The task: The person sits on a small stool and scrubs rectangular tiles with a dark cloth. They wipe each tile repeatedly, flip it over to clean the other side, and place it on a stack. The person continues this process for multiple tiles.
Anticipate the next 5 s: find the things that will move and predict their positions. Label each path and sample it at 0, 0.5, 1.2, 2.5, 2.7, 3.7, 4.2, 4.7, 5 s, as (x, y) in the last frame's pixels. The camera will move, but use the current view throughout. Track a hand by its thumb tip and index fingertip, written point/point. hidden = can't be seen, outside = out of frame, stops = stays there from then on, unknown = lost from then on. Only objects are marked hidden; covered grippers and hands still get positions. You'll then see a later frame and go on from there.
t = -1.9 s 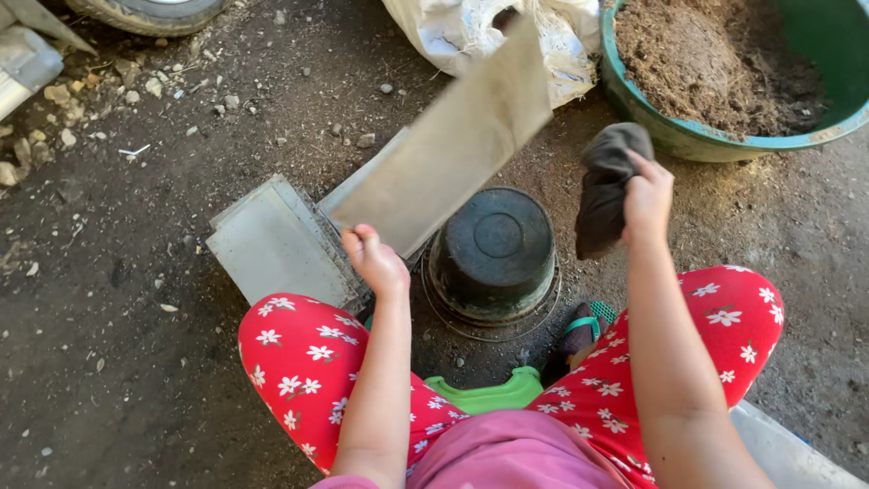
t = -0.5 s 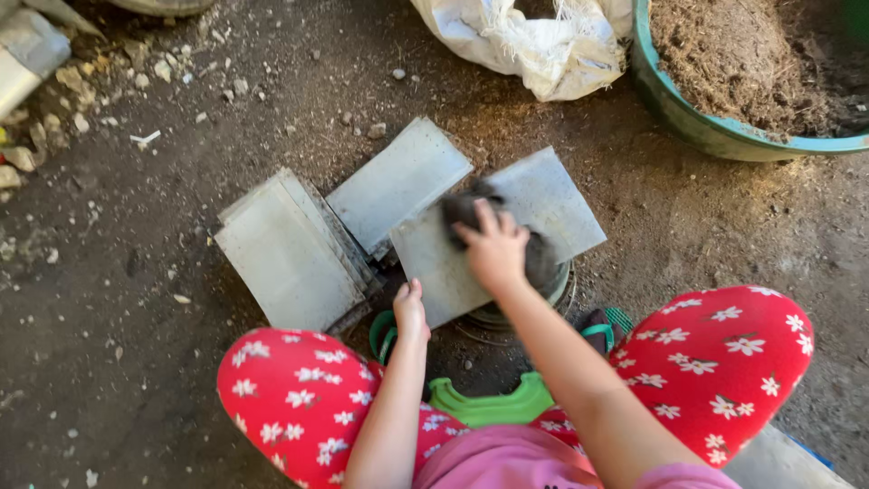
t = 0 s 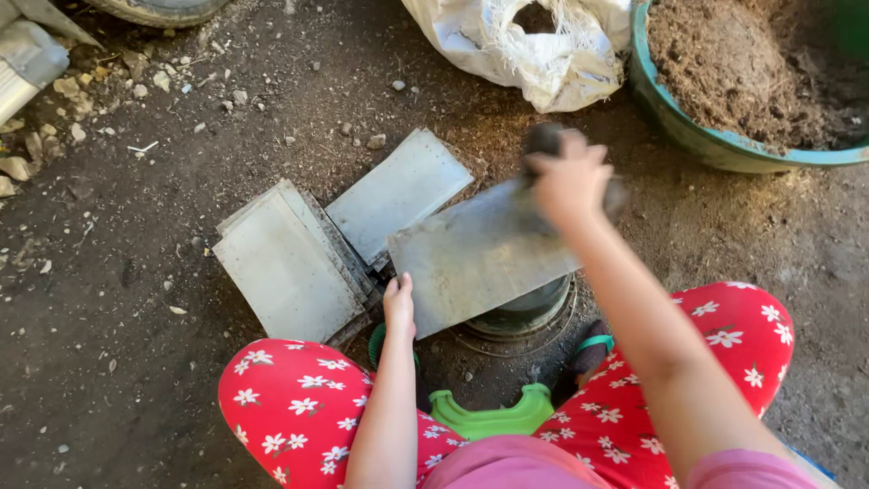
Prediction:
dark cloth: (563, 170) (589, 183) (656, 168) (627, 160) (477, 206) (477, 244) (629, 232) (549, 110) (516, 159)
stained gray rectangular tile: (489, 253) (484, 255) (502, 253) (448, 249) (479, 257) (502, 266) (495, 266) (475, 222) (468, 225)
left hand: (406, 270)/(413, 271) (403, 276)/(406, 273) (486, 291)/(468, 302) (397, 229)/(351, 230) (385, 263)/(384, 273) (405, 279)/(405, 291) (401, 276)/(400, 286) (391, 249)/(389, 244) (384, 267)/(384, 261)
right hand: (547, 188)/(533, 172) (558, 192)/(557, 179) (670, 152)/(668, 122) (639, 155)/(634, 126) (479, 231)/(458, 217) (473, 261)/(459, 240) (630, 234)/(627, 213) (553, 168)/(524, 146) (526, 185)/(503, 177)

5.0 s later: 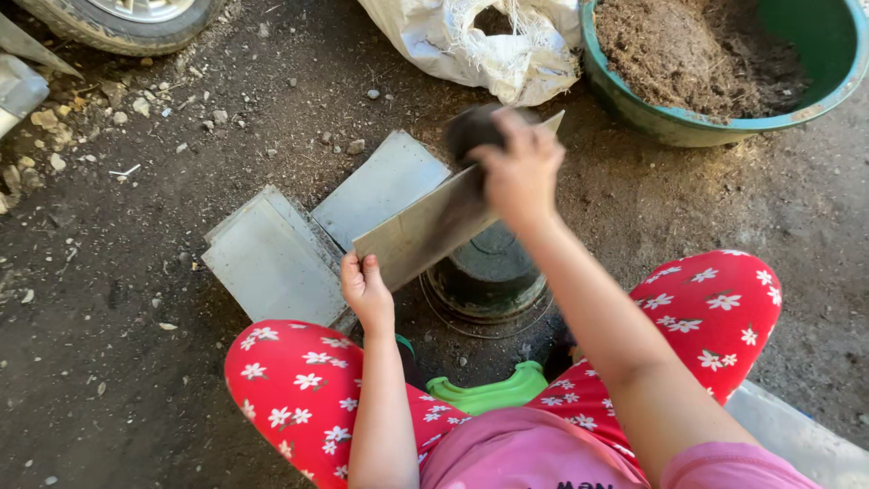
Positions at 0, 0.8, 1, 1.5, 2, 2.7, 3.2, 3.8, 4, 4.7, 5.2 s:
dark cloth: (486, 141) (515, 207) (465, 255) (496, 244) (493, 241) (493, 241) (493, 241) (493, 241) (493, 241) (493, 241) (491, 231)
stained gray rectangular tile: (448, 211) (489, 128) (444, 108) (397, 97) outside outside outside hidden hidden hidden hidden
pale gray rectangular tile: (274, 264) (274, 264) (274, 264) (274, 264) (274, 264) (274, 264) (274, 264) (274, 264) (274, 264) (260, 269) (259, 227)
left hand: (371, 254)/(371, 249) (391, 257)/(387, 259) (367, 241)/(365, 239) (367, 236)/(368, 230) (430, 225)/(428, 210) (371, 235)/(370, 225) (387, 251)/(388, 252) (351, 305)/(345, 304) (346, 299)/(343, 296) (321, 286)/(297, 298) (264, 260)/(239, 266)
right hand: (496, 160)/(475, 154) (538, 161)/(525, 145) (480, 214)/(466, 198) (487, 226)/(484, 196) outside outside (849, 394)/(847, 392) (481, 246)/(474, 221) stops

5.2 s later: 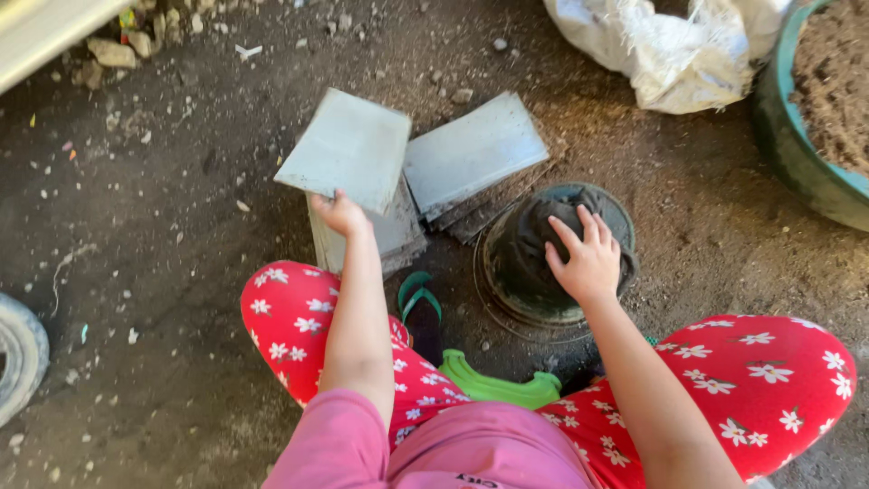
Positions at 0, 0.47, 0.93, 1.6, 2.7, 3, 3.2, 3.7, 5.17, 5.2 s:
dark cloth: (570, 236) (622, 225) (500, 206) (727, 191) (665, 160) (525, 243) (695, 226) (716, 204) (743, 209) (741, 210)
pale gray rectangular tile: (345, 149) (468, 164) (558, 242) (550, 243) (543, 247) (542, 237) (536, 233) (535, 219) stops
left hand: (339, 182)/(316, 179) (406, 204)/(397, 188) (467, 253)/(465, 240) (457, 244)/(460, 239) (453, 234)/(456, 234) (445, 238)/(454, 236) (444, 235)/(452, 236) (484, 256)/(473, 269) (530, 227)/(491, 186) (525, 233)/(480, 195)
right hand: (548, 246)/(553, 218) (632, 222)/(650, 190) (510, 235)/(500, 202) (710, 199)/(705, 177) (633, 184)/(622, 170) (519, 269)/(508, 251) (662, 245)/(657, 222) (738, 205)/(738, 165) (743, 221)/(754, 179) (740, 222)/(751, 179)

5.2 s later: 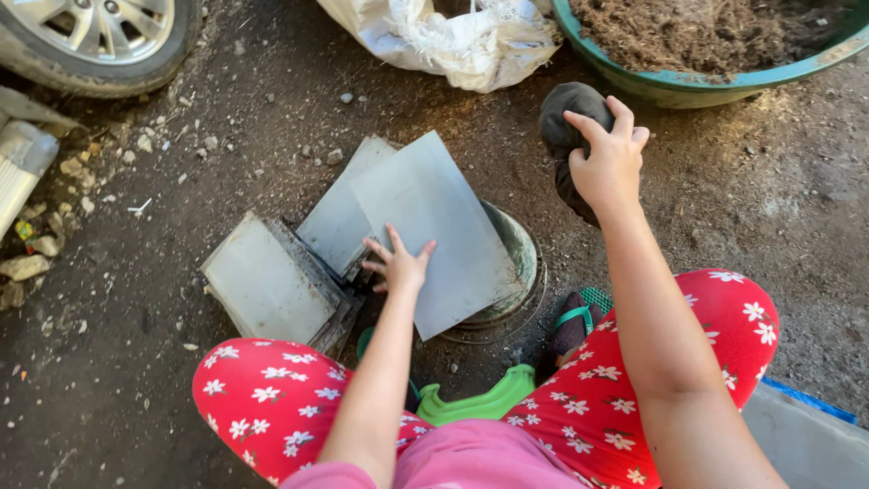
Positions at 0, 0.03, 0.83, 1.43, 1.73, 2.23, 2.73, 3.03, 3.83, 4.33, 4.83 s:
dark cloth: (573, 147) (572, 148) (570, 176) (418, 267) (421, 254) (630, 138) (430, 250) (588, 190) (496, 175) (407, 104) (586, 101)
pale gray rectangular tile: (434, 234) (435, 234) (452, 257) (459, 236) (463, 238) (458, 240) (456, 243) (466, 238) (470, 245) (422, 224) (441, 217)
left hand: (436, 241)/(386, 222) (434, 248)/(381, 234) (393, 249)/(378, 237) (382, 291)/(387, 297) (381, 288)/(382, 292) (385, 290)/(385, 295) (379, 296)/(380, 300) (386, 287)/(387, 291) (385, 273)/(390, 271) (342, 261)/(342, 253) (346, 267)/(345, 263)
right hand: (582, 156)/(568, 118) (581, 157)/(566, 119) (572, 173)/(557, 141) (402, 298)/(385, 281) (405, 273)/(388, 258) (573, 133)/(573, 116) (430, 277)/(412, 257) (583, 184)/(575, 166) (480, 196)/(466, 178) (441, 120)/(403, 112) (579, 132)/(566, 113)

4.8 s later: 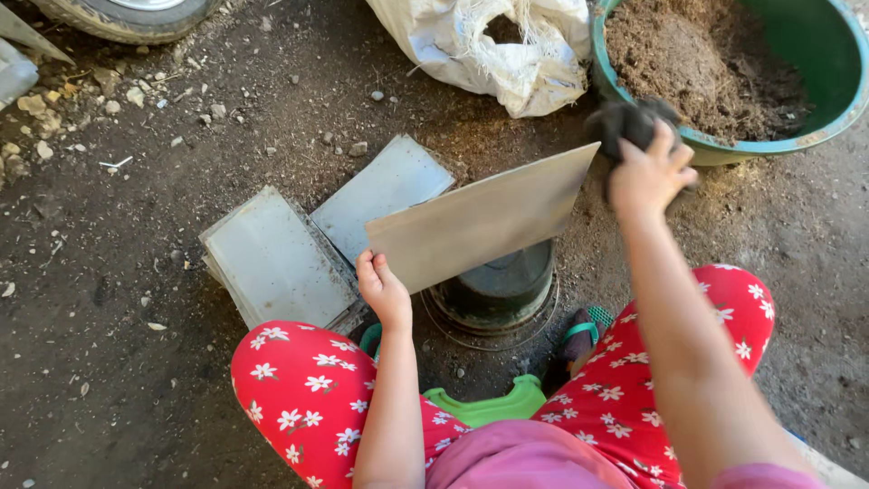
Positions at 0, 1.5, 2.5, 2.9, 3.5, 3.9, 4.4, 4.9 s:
dark cloth: (635, 139) (452, 213) (631, 214) (603, 204) (408, 283) (538, 208) (480, 215) (534, 195)
pale gray rectangular tile: (481, 221) (533, 208) (476, 239) (470, 235) (480, 253) (467, 262) (477, 255) (480, 274)
left hand: (377, 256)/(376, 253) (404, 252)/(406, 243) (452, 325)/(461, 312) (436, 308)/(433, 301) (403, 306)/(410, 303) (406, 309)/(403, 301) (384, 278)/(384, 281) (390, 290)/(388, 293)
right hand: (623, 164)/(614, 146) (443, 229)/(420, 211) (652, 203)/(641, 173) (640, 179)/(621, 173) (407, 294)/(384, 285) (537, 225)/(523, 213) (465, 243)/(459, 229) (510, 199)/(497, 186)

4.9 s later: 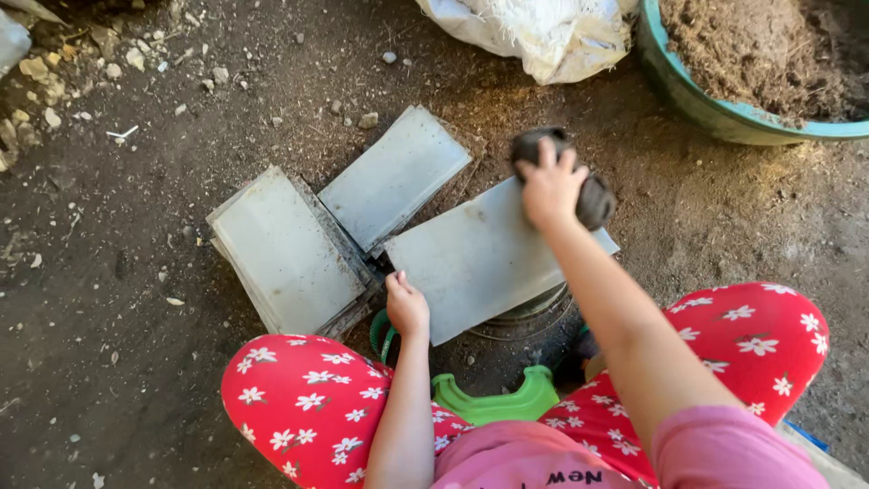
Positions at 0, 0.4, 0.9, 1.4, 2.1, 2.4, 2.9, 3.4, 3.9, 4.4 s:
dark cloth: (559, 177) (636, 180) (595, 208) (659, 176) (691, 169) (680, 166) (485, 227) (620, 182) (467, 249) (666, 197)
pale gray rectangular tile: (496, 261) (496, 242) (492, 244) (501, 223) (482, 229) (490, 239) (501, 255) (514, 256) (493, 235) (491, 234)
left hand: (402, 272)/(400, 275) (401, 265)/(400, 267) (402, 269)/(398, 271) (482, 362)/(473, 355) (510, 178)/(489, 122) (459, 191)/(413, 173) (410, 258)/(399, 267) (424, 264)/(418, 270) (406, 257)/(397, 266) (397, 243)/(400, 246)
right hand: (533, 181)/(519, 165) (621, 174)/(613, 160) (574, 230)/(558, 211) (691, 162)/(678, 124) (731, 158)/(723, 114) (711, 156)/(705, 113) (485, 244)/(465, 227) (594, 185)/(590, 168) (459, 270)/(440, 252) (670, 186)/(658, 166)

